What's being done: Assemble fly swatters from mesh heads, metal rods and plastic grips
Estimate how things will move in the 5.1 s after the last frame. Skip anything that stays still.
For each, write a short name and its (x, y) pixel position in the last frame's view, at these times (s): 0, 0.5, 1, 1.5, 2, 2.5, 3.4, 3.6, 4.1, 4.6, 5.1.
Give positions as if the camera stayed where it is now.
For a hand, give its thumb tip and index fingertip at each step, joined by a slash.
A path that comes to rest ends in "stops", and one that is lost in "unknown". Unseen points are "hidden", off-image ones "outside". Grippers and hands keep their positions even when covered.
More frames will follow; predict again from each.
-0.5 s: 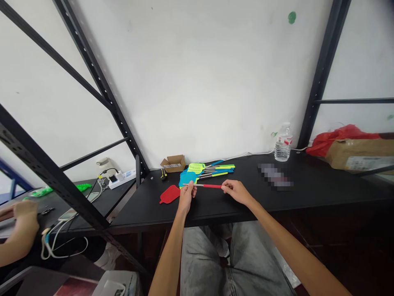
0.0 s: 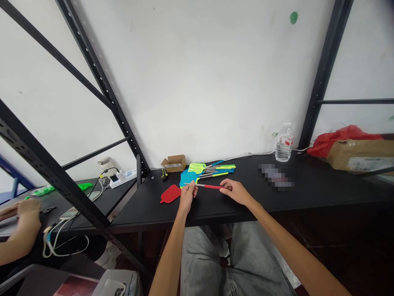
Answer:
red mesh swatter head: (171, 194) (171, 194) (171, 194) (171, 194) (171, 194) (170, 194) (183, 202) (184, 200) (188, 205) (196, 208) (181, 211)
metal rod with red grip: (207, 187) (208, 187) (209, 188) (210, 188) (212, 186) (222, 172) stops
left hand: (194, 181)/(197, 190) (197, 182)/(199, 192) (198, 182)/(200, 191) (198, 183)/(201, 193) (200, 183)/(203, 192) (192, 187)/(189, 184) (206, 198)/(203, 193) (209, 200)/(203, 191) (216, 219)/(208, 198) (204, 224)/(213, 204) (195, 225)/(195, 203)
right hand: (221, 190)/(221, 187) (223, 188)/(223, 191) (221, 191)/(221, 188) (222, 188)/(222, 193) (222, 187)/(222, 193) (228, 180)/(228, 182) stops

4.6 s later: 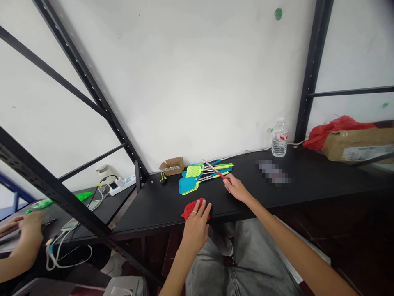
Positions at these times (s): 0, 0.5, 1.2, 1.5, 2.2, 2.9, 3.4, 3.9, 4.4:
red mesh swatter head: (195, 210) (180, 214) (199, 200) (196, 192) (180, 189) stops
metal rod with red grip: (219, 173) (219, 173) (215, 178) (215, 178) (213, 185) stops
left hand: (204, 225)/(212, 205) (196, 226)/(194, 205) (203, 199)/(205, 194) (201, 192)/(202, 194) (187, 187)/(185, 186) (186, 188)/(173, 184) stops
right hand: (225, 180)/(225, 182) (225, 180)/(226, 182) (226, 179)/(224, 187) (225, 179)/(224, 187) (223, 182)/(224, 190) stops

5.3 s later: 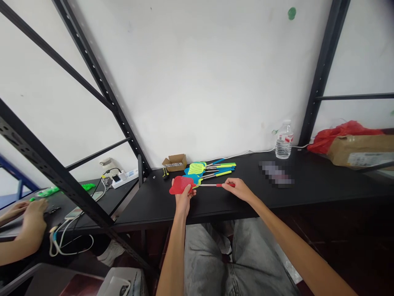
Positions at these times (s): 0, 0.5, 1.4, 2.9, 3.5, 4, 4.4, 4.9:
red mesh swatter head: (181, 185) (182, 185) (183, 183) (184, 177) (189, 182) (186, 182) (186, 179) (185, 178)
metal rod with red grip: (216, 185) (217, 186) (216, 187) (215, 179) (215, 176) (206, 177) stops
left hand: (191, 184)/(175, 179) (192, 185)/(176, 178) (193, 186)/(196, 182) (198, 186)/(203, 185) stops
right hand: (224, 184)/(227, 189) (224, 187)/(227, 190) (224, 186)/(227, 194) (227, 179)/(226, 183) (227, 174)/(226, 174) (214, 178)/(212, 160) (213, 177)/(214, 163) (211, 180)/(216, 167)

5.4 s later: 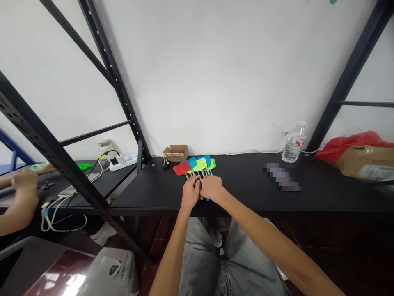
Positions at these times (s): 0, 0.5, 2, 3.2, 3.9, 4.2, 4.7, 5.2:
red mesh swatter head: (182, 169) (178, 168) (174, 167) stops
metal rod with red grip: (189, 179) (183, 181) (170, 186) stops
bunch of blue and yellow fly swatters: (201, 171) (195, 172) (186, 177) stops
green fly swatter: (211, 173) (205, 174) (228, 167) (227, 173) (226, 175) (224, 176) (224, 177) (222, 180)
left hand: (198, 181)/(202, 177) (208, 189)/(204, 179) (190, 191)/(191, 179) (218, 185)/(217, 194) (222, 188)/(219, 190) (220, 188)/(216, 196) (219, 187)/(217, 198) (220, 190)/(218, 200)
right hand: (199, 190)/(203, 183) (206, 181)/(209, 179) (227, 166)/(227, 170) (231, 165)/(225, 172) (229, 167)/(226, 170) (225, 167)/(223, 170) (227, 166)/(226, 169) (225, 167)/(222, 172)

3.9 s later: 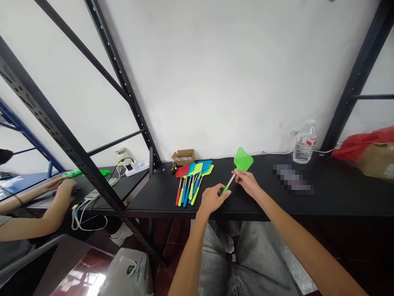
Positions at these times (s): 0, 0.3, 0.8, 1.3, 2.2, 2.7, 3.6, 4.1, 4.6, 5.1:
green fly swatter: (233, 178) (230, 179) (231, 180) (229, 183) (230, 183) (225, 184) (225, 182) (230, 176) (228, 176) (233, 175)
left hand: (229, 191)/(226, 193) (227, 190)/(223, 199) stops
right hand: (235, 170)/(232, 173) (231, 170)/(229, 173) (233, 169)/(232, 172) (231, 171)/(228, 175) (237, 166)/(235, 171) (225, 178)/(224, 184) (224, 180)/(224, 185) (229, 173)/(228, 178) (226, 177)/(225, 182) (233, 169)/(230, 175)

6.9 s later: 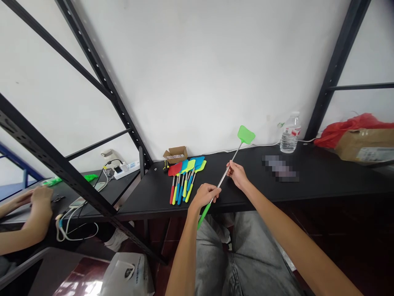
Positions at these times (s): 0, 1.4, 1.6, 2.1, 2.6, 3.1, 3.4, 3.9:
green fly swatter: (224, 176) (220, 166) (222, 164) (217, 168) (223, 166) (224, 167) (215, 173) (215, 173)
left hand: (221, 189)/(218, 200) (217, 178)/(218, 187) (219, 176)/(219, 185) (217, 175)/(218, 184) (218, 177)/(218, 187) (219, 178)/(218, 189) (216, 176)/(216, 186) (216, 176)/(216, 186)
right hand: (231, 160)/(228, 167) (223, 156)/(221, 161) (222, 155)/(222, 161) (217, 162)/(215, 168) (232, 145)/(228, 147) (236, 144)/(233, 151) (220, 156)/(218, 163) (212, 167)/(211, 172)

